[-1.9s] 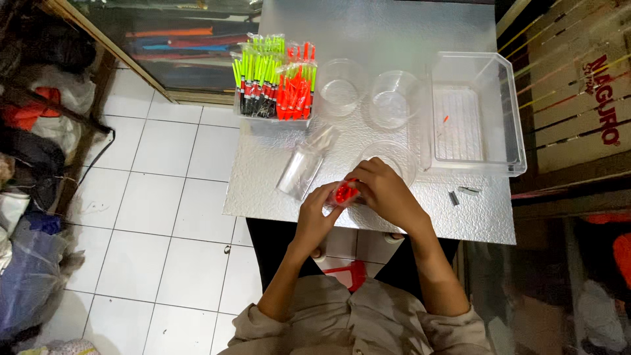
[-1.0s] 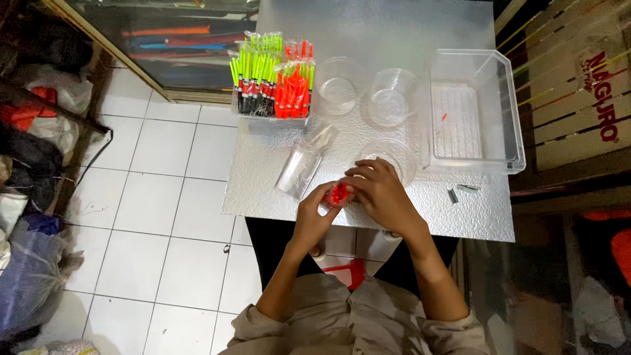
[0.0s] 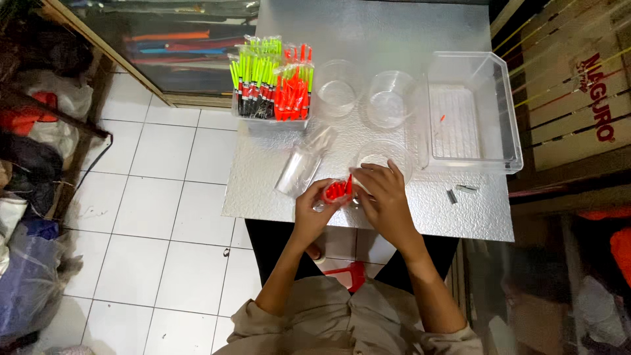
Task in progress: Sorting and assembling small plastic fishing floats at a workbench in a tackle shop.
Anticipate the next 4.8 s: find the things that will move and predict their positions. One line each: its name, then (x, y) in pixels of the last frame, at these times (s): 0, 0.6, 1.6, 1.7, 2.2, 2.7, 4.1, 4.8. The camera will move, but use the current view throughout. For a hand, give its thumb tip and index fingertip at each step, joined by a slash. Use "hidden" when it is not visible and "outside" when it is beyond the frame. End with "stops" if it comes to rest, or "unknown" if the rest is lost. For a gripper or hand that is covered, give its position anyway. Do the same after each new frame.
left hand: (343, 203)/(335, 183) (342, 194)/(333, 180) (346, 190)/(345, 184) (346, 189)/(345, 183) (342, 185)/(339, 178) (353, 185)/(344, 169) (355, 191)/(344, 166) (345, 178)/(335, 156)
right hand: (354, 188)/(347, 173) (346, 199)/(340, 182) (364, 178)/(353, 188) (368, 175)/(356, 181) (357, 188)/(353, 161) (359, 185)/(359, 169) (365, 169)/(369, 157) (347, 175)/(345, 175)

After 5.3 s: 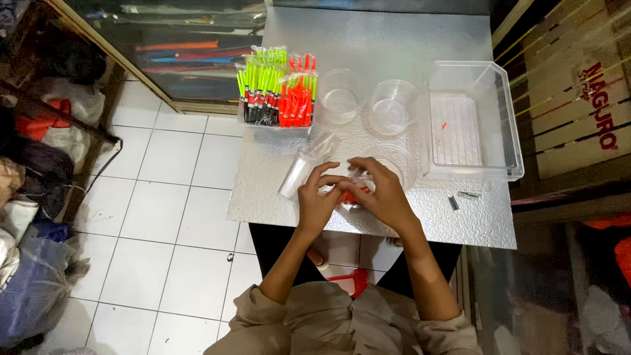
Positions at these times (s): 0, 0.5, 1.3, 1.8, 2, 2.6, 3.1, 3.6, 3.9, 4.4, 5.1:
left hand: (348, 184)/(340, 165) (351, 183)/(342, 175) (348, 188)/(348, 182) (345, 185)/(344, 181) (353, 186)/(354, 181) (336, 171)/(339, 172) (341, 174)/(343, 173) (335, 175)/(323, 147) (341, 175)/(341, 173) (345, 178)/(341, 179) (340, 177)/(330, 171)
right hand: (344, 184)/(349, 165) (359, 172)/(360, 171) (353, 189)/(353, 179) (383, 165)/(386, 154) (365, 178)/(364, 173) (366, 192)/(365, 160) (352, 198)/(356, 170) (358, 176)/(365, 149) (365, 177)/(360, 158) (359, 184)/(360, 181) (372, 169)/(372, 165)

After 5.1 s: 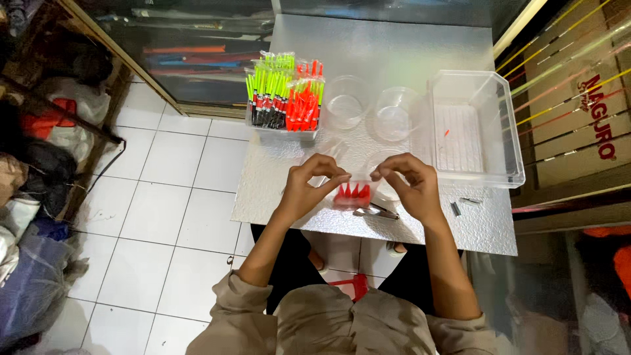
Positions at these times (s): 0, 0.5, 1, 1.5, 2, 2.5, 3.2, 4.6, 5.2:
left hand: (347, 179)/(337, 173) (342, 177)/(332, 165) (342, 174)/(349, 174) (338, 165)/(343, 158) (335, 161)/(337, 164) (331, 165)/(339, 167) (337, 169)/(346, 168) (348, 178)/(352, 164) (338, 173)/(348, 172)
right hand: (378, 172)/(378, 168) (362, 187)/(369, 154) (366, 181)/(365, 174) (367, 172)/(366, 162) (370, 172)/(368, 167) (366, 176)/(370, 169) (366, 175)/(365, 166) (361, 177)/(358, 171) (368, 179)/(365, 180)

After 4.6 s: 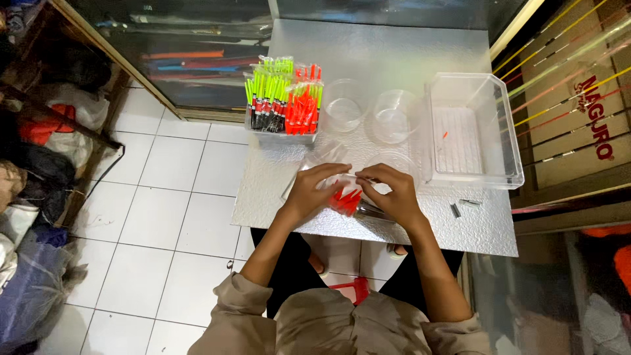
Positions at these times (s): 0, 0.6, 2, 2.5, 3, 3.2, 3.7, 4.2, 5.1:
left hand: (345, 182)/(349, 169) (336, 177)/(346, 177) (336, 177)/(346, 177) (334, 177)/(347, 180) (333, 179)/(343, 181) (333, 179)/(344, 181) (337, 187)/(343, 187) (346, 192)/(348, 177) (336, 187)/(345, 190)
right hand: (359, 181)/(355, 175) (365, 183)/(362, 184) (359, 180)/(355, 175) (361, 182)/(354, 178) (360, 187)/(356, 187) (360, 189)/(357, 189) (354, 187)/(352, 179) (351, 190)/(350, 189) (352, 189)/(350, 188)

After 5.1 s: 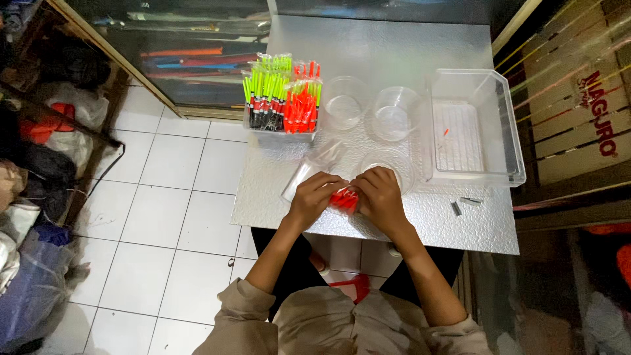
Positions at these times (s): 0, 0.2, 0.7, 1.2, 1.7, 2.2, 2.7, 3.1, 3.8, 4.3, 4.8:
left hand: (337, 186)/(346, 188) (337, 185)/(346, 188) (344, 190)/(344, 178) (344, 192)/(350, 187) (345, 192)/(350, 190) (341, 183)/(344, 179) (344, 182)/(346, 176) (336, 170)/(340, 168) (335, 168)/(340, 162) (335, 168)/(338, 169) (344, 172)/(339, 157)
right hand: (353, 188)/(351, 186) (354, 187)/(351, 186) (357, 186)/(354, 184) (358, 188)/(355, 189) (357, 186)/(355, 189) (354, 199)/(353, 168) (356, 179)/(355, 177) (363, 172)/(361, 166) (366, 169)/(363, 162) (368, 169)/(365, 165) (362, 173)/(369, 158)

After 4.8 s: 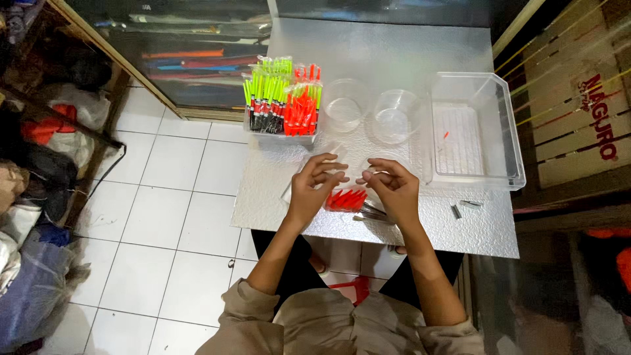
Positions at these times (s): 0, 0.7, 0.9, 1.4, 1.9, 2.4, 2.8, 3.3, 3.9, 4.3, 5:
left hand: (342, 175)/(338, 160) (336, 173)/(344, 169) (334, 174)/(343, 172) (334, 179)/(343, 177) (341, 181)/(343, 172) (336, 175)/(344, 171) (335, 176)/(346, 176) (336, 178)/(344, 181) (336, 180)/(346, 181) (340, 178)/(346, 175) (338, 182)/(341, 175)
right hand: (361, 176)/(368, 161) (364, 176)/(365, 169) (367, 178)/(368, 173) (364, 179)/(369, 175) (362, 178)/(364, 169) (365, 177)/(365, 168) (368, 179)/(365, 176) (370, 178)/(366, 178) (363, 179)/(367, 179) (362, 180)/(364, 175) (362, 188)/(356, 179)

